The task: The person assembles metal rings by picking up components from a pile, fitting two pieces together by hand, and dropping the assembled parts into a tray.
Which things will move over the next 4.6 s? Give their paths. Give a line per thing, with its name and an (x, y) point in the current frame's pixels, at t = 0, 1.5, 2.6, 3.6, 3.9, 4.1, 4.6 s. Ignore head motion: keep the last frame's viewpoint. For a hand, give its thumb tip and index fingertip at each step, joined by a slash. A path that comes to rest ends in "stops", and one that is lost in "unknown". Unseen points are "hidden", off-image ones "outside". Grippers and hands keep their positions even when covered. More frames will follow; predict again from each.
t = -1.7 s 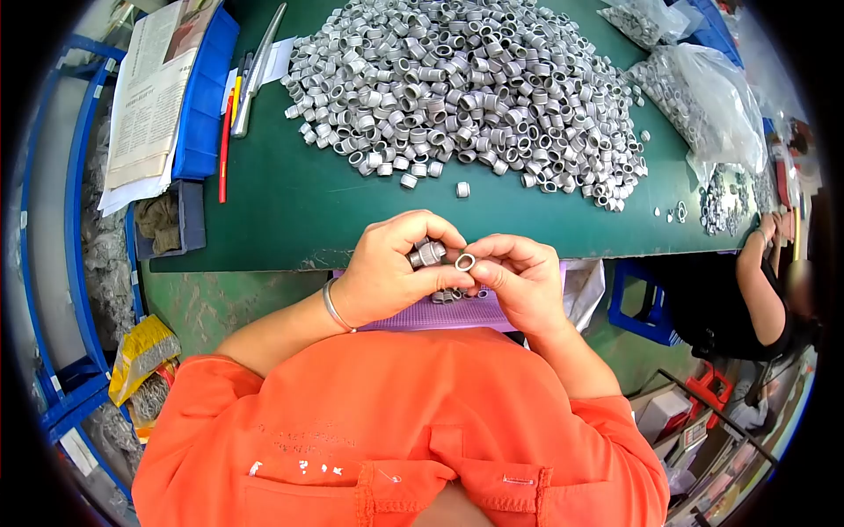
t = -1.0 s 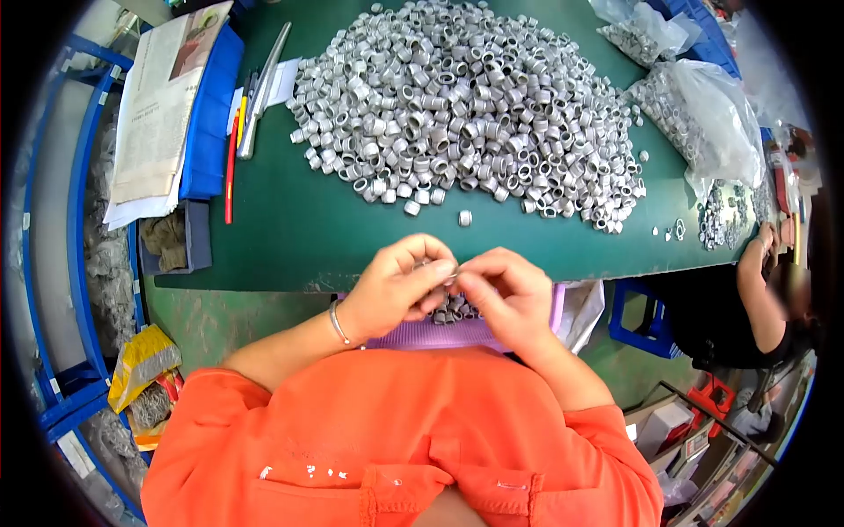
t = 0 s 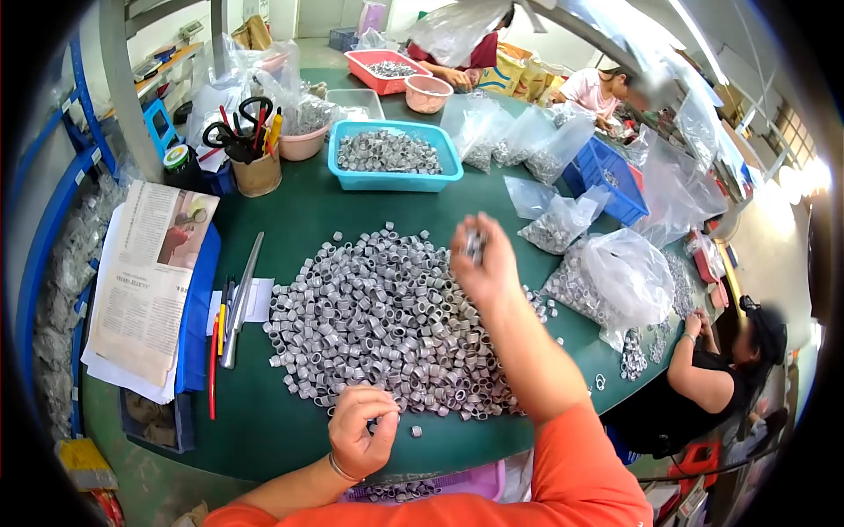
silver metal ring: (415, 431) (427, 441) (411, 446) (399, 445) (434, 443) (432, 444) (423, 470)
left hand: (394, 410)/(390, 409) (397, 458)/(401, 444) (404, 458)/(399, 443) (396, 459)/(393, 434) (387, 453)/(386, 442) (393, 461)/(393, 453) (420, 476)/(418, 469)
right hand: (481, 214)/(470, 220) (426, 450)/(431, 435) (423, 449)/(424, 442) (421, 444)/(415, 432) (453, 439)/(454, 432) (433, 449)/(435, 439) (432, 473)/(436, 455)

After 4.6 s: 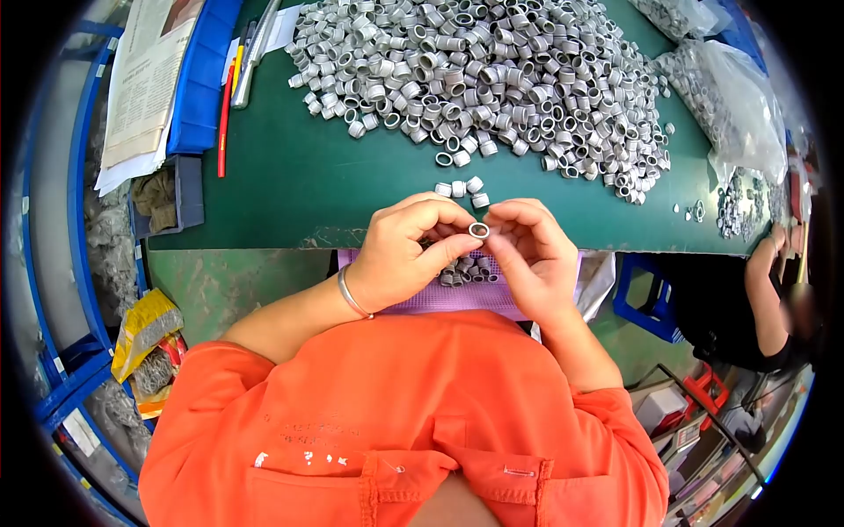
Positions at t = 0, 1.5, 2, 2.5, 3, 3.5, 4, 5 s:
silver metal ring: (479, 231) (477, 240) (461, 255) hidden hidden hidden hidden hidden
silver metal ring: (480, 200) (480, 200) (480, 200) (479, 232) (475, 235) hidden hidden hidden
silver metal ring: (475, 184) (475, 184) (475, 184) (475, 184) (475, 184) (473, 185) (460, 217) hidden
left hand: (473, 240)/(471, 227) (458, 245)/(463, 232) (445, 264)/(450, 263) (462, 240)/(464, 227) (461, 238)/(466, 232) (437, 233)/(444, 227) (452, 229)/(450, 201) (434, 206)/(439, 179)
right hand: (491, 240)/(502, 208) (488, 245)/(486, 229) (499, 225)/(504, 215) (476, 243)/(503, 221) (482, 243)/(502, 239) (476, 197)/(484, 173) (483, 220)/(479, 200) (459, 204)/(465, 178)

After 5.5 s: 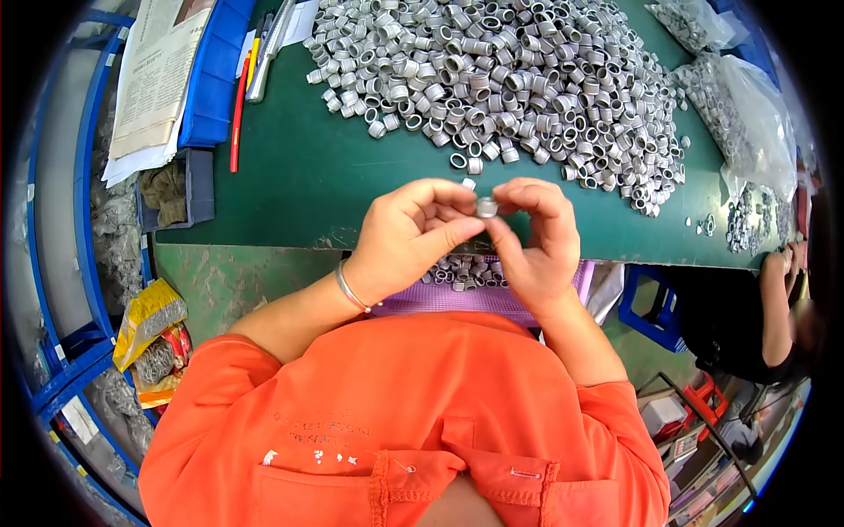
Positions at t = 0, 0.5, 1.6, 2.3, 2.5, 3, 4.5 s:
silver metal ring: (487, 207) (483, 217) (480, 240) hidden hidden hidden hidden
silver metal ring: (468, 184) (468, 184) (468, 184) (468, 215) (473, 222) (471, 248) hidden
silver metal ring: (475, 165) (475, 165) (475, 165) (475, 165) (475, 165) (475, 165) (480, 223)
left hand: (473, 224)/(473, 196) (469, 226)/(473, 209) (460, 247)/(464, 230) (461, 232)/(464, 204) (463, 236)/(466, 217) (452, 251)/(462, 252) (465, 229)/(468, 209)
right hand: (489, 214)/(506, 193) (500, 219)/(488, 207) (488, 247)/(492, 235) (482, 228)/(483, 203) (488, 230)/(482, 210) (491, 251)/(485, 235) (484, 234)/(495, 212)

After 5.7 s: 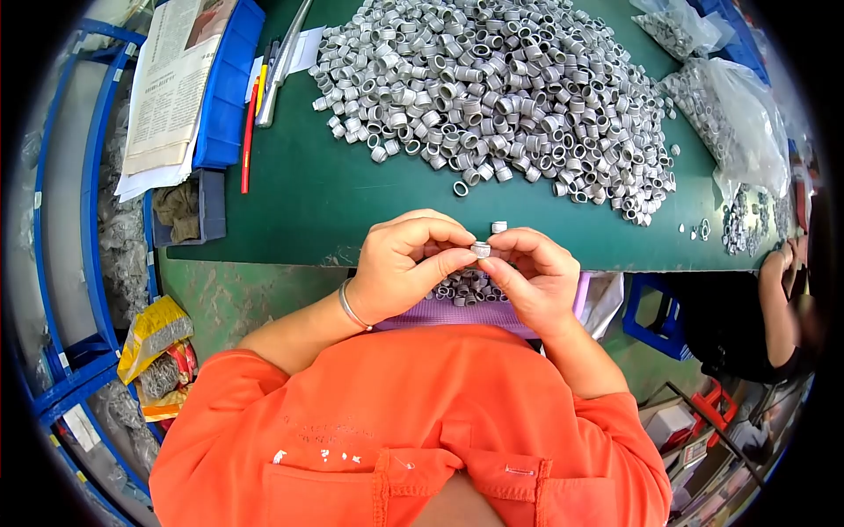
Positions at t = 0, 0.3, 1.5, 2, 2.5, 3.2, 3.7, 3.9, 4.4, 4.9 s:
silver metal ring: (481, 249) (458, 243) hidden hidden hidden hidden hidden hidden hidden hidden
silver metal ring: (498, 227) (498, 227) (390, 215) (425, 236) (427, 242) (424, 249) (430, 229) (419, 222) (424, 238) (424, 245)
silver metal ring: (460, 188) (460, 188) (459, 186) (471, 231) (483, 249) hidden hidden hidden hidden hidden
silver metal ring: hidden hidden hidden (466, 181) (466, 181) (466, 181) (455, 215) (450, 219) (463, 236) (470, 243)
left hand: (463, 256)/(468, 241) (449, 245)/(453, 232) (409, 211)/(410, 209) (451, 246)/(455, 234) (453, 261)/(450, 240) (442, 264)/(446, 259) (452, 232)/(454, 209) (442, 224)/(442, 205) (454, 246)/(456, 233) (458, 262)/(456, 246)
right hand: (479, 264)/(489, 241) (523, 230)/(522, 219) (466, 208)/(456, 186) (469, 240)/(463, 220) (480, 263)/(496, 224) (491, 211)/(487, 200) (472, 222)/(470, 206) (458, 228)/(460, 206) (472, 246)/(478, 220) (473, 256)/(482, 220)

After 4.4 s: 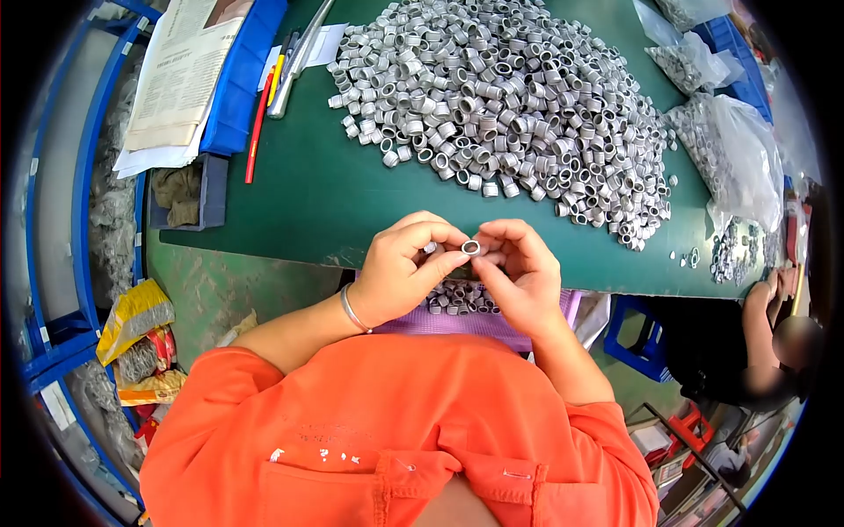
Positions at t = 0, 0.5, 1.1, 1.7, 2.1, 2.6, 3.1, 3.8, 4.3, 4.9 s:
silver metal ring: (471, 248) (477, 255) (463, 286) hidden hidden hidden hidden hidden hidden hidden
silver metal ring: hidden hidden hidden (476, 182) (476, 182) (476, 181) (473, 239) (478, 248) stops
left hand: (459, 256)/(462, 243) (462, 273)/(462, 256) (446, 292)/(459, 277) (465, 251)/(467, 238) (466, 263)/(464, 249) (451, 261)/(453, 255) (458, 237)/(467, 233) (460, 244)/(467, 244) (459, 240)/(471, 252) (462, 256)/(465, 236)
right hand: (476, 257)/(486, 233) (477, 267)/(489, 234) (481, 274)/(483, 264) (473, 253)/(495, 228) (489, 251)/(481, 240) (482, 203)/(483, 182) (467, 248)/(489, 234) (483, 259)/(494, 247) (482, 257)/(490, 246) (476, 263)/(490, 246)

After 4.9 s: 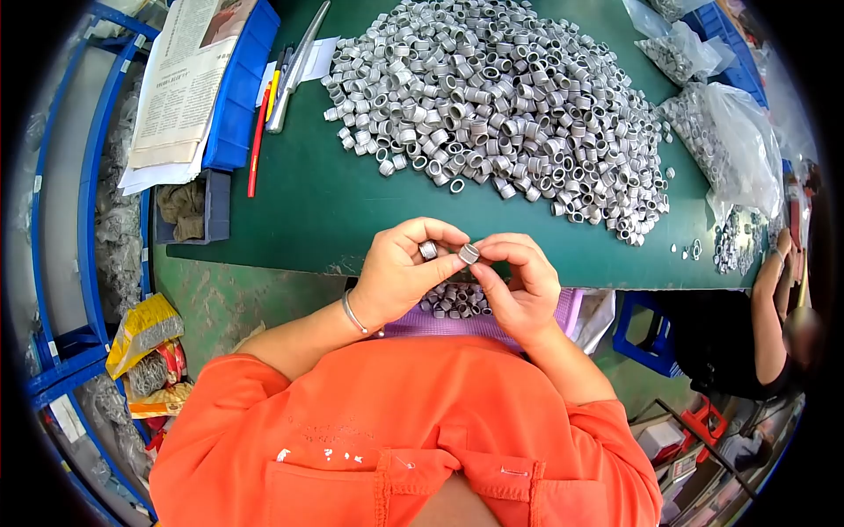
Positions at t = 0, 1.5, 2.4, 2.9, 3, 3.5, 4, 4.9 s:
silver metal ring: (427, 249) (434, 248) (419, 242) (411, 239) (418, 241) (426, 253) (380, 213) hidden
silver metal ring: (456, 186) (456, 186) (456, 186) (460, 229) (463, 241) (476, 255) hidden hidden
left hand: (458, 260)/(460, 240) (467, 262)/(462, 244) (427, 246)/(431, 242) (438, 241)/(442, 225) (448, 246)/(449, 234) (457, 260)/(457, 246) (410, 214)/(404, 187) (448, 240)/(452, 225)
right hand: (472, 266)/(485, 248) (490, 253)/(478, 246) (476, 296)/(466, 287) (456, 242)/(465, 220) (463, 255)/(467, 234) (472, 271)/(500, 233) (460, 222)/(442, 200) (521, 250)/(529, 234)

